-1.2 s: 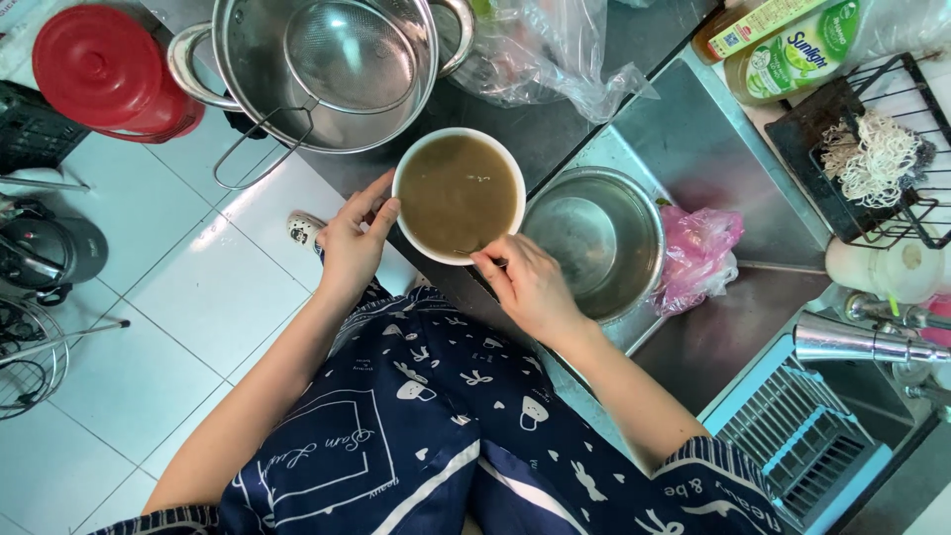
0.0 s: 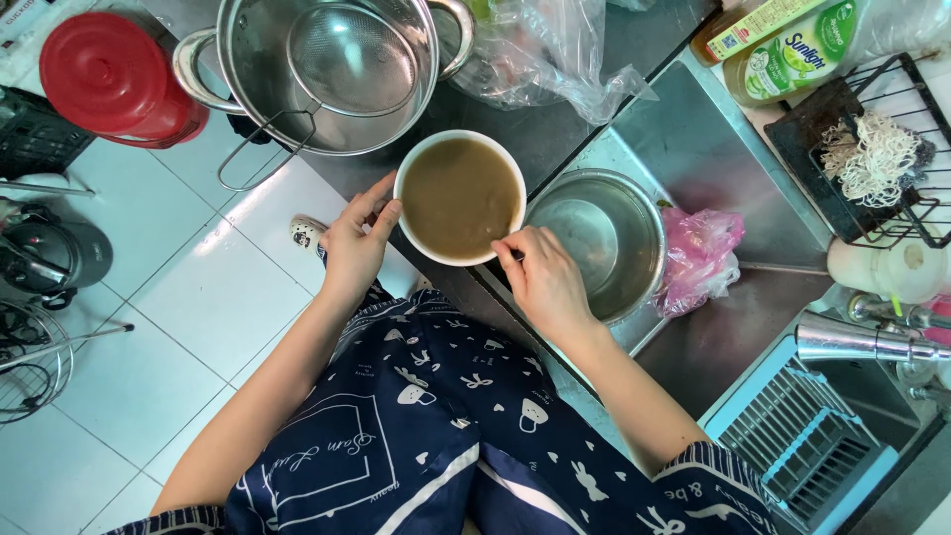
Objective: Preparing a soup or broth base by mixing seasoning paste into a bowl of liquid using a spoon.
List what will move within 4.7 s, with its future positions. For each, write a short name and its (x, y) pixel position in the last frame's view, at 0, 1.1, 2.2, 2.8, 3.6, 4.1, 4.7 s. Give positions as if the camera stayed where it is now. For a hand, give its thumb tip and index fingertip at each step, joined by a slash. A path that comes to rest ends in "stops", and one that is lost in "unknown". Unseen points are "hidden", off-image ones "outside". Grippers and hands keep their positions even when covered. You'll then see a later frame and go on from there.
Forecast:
metal spoon: (498, 244) (504, 216) (502, 207) (510, 185) (494, 227) (512, 198) (522, 209)
right hand: (496, 251)/(507, 246) (517, 220)/(509, 212) (551, 218)/(530, 211) (535, 216)/(533, 199) (531, 221)/(513, 221) (556, 207)/(540, 200) (536, 209)/(538, 192)

